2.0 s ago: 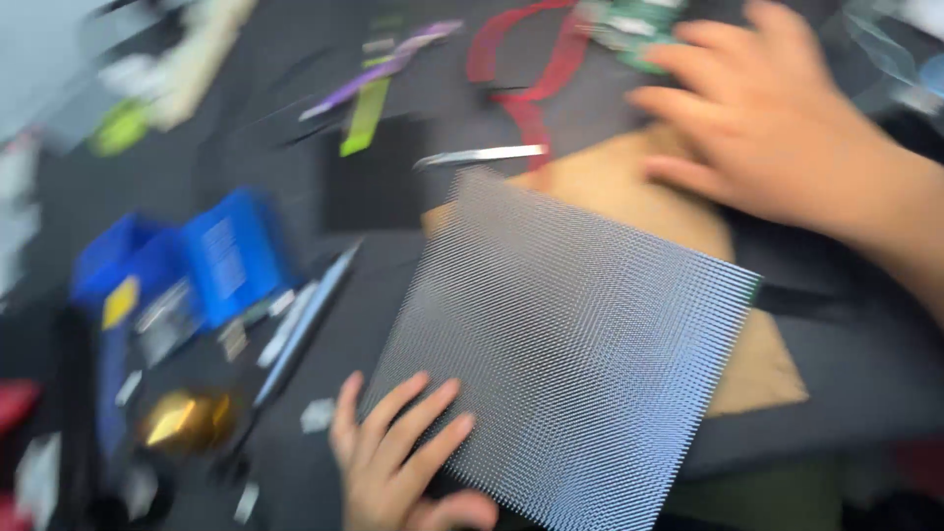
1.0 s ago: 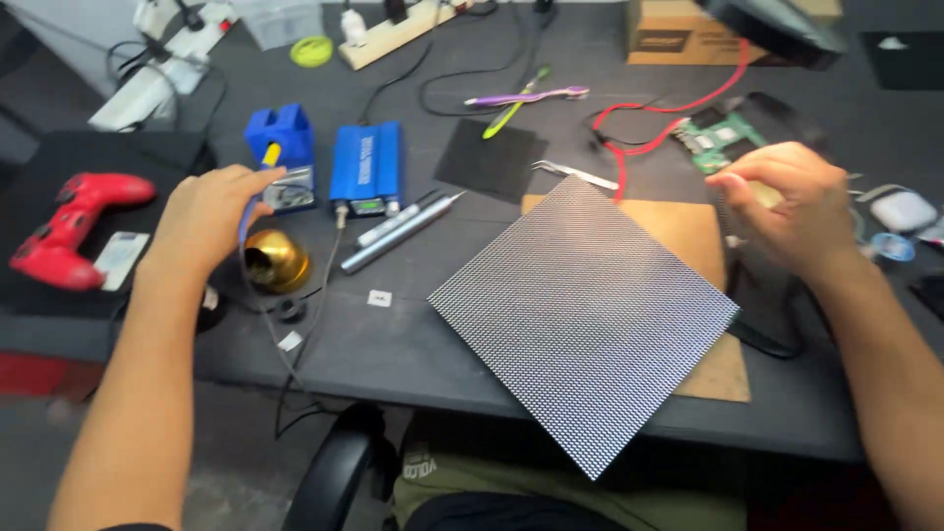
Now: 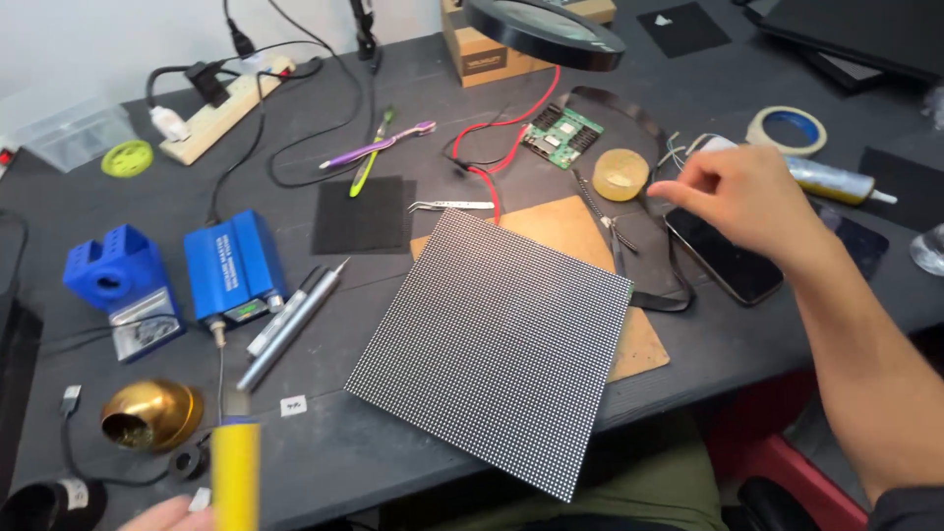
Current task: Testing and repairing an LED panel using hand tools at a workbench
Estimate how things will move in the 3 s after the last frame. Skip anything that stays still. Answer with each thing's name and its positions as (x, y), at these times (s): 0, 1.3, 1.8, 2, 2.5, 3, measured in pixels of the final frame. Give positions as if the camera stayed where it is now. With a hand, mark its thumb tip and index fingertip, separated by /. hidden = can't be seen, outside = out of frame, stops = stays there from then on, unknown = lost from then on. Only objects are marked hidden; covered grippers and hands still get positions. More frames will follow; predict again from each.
yellow and blue soldering iron: hidden (329, 430) (330, 420) (331, 416) (332, 406) (535, 349)
black tweezers: (615, 248) (615, 248) (615, 248) (615, 248) (626, 267) (675, 203)
right hand: (656, 189)/(683, 209) (315, 260)/(321, 264) (617, 217)/(597, 218) (672, 246)/(653, 240) (627, 247)/(615, 251) (692, 186)/(685, 177)

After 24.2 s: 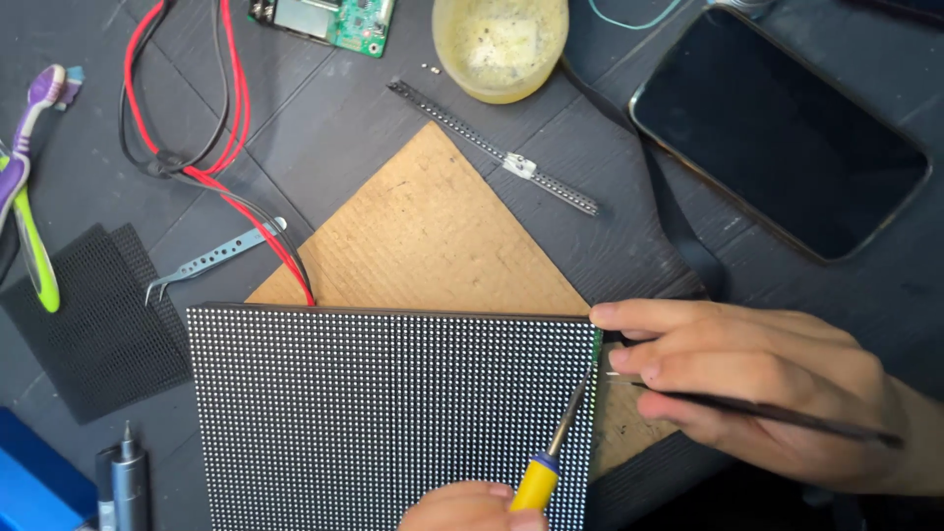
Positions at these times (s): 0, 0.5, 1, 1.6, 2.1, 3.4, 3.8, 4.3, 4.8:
square LED matrix panel: (395, 479) (408, 495) stops
yellow and blue soldering iron: (534, 490) (569, 486) (562, 496) (584, 514) (587, 510) stops
black tweezers: (760, 412) (846, 417) (852, 425) (803, 459) (784, 481) (775, 476) stops
left hand: (547, 511)/(506, 500) (568, 487)/(575, 509) (576, 515)/(587, 526) (614, 518)/(616, 528) (615, 523)/(611, 527) (616, 513)/(614, 524) stops
right hand: (645, 409)/(648, 374) (725, 416)/(741, 366) (744, 396)/(733, 375) (692, 418)/(700, 395) (664, 423)/(671, 399) (663, 429)/(666, 397) (664, 431)/(665, 396) (662, 428)/(665, 396) (667, 433)/(666, 393)

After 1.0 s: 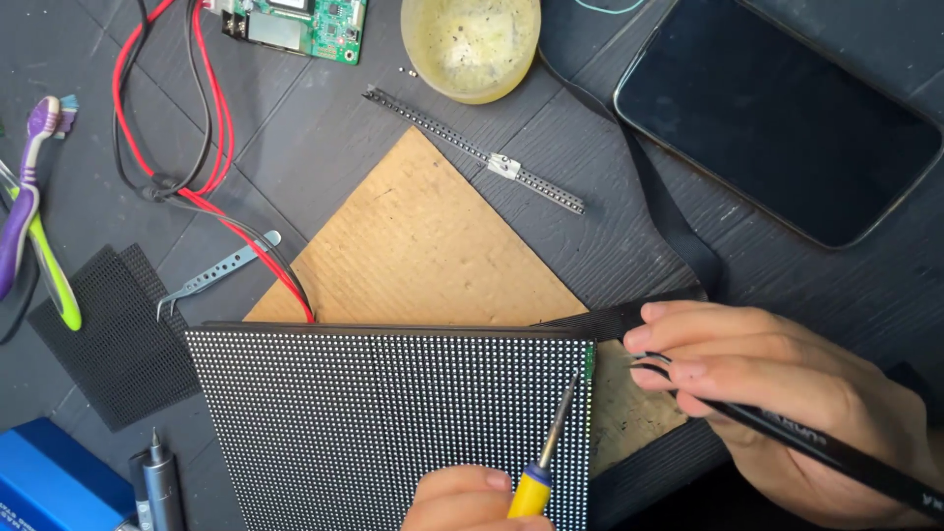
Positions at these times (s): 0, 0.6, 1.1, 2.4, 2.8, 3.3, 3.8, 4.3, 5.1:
yellow and blue soldering iron: (528, 499) (557, 512) (559, 509) stops
black tweezers: (797, 435) (740, 473) (721, 494) (712, 489) stops
left hand: (540, 517)/(553, 527) (586, 516)/(587, 527) (587, 521)/(580, 526) (586, 512)/(582, 524) stops
right hand: (694, 403)/(681, 384) (639, 428)/(643, 407) (613, 433)/(615, 411) (612, 438)/(611, 408) (613, 440)/(610, 407) (612, 436)/(610, 407) (617, 442)/(612, 404) (613, 441)/(608, 403) (620, 451)/(613, 406)

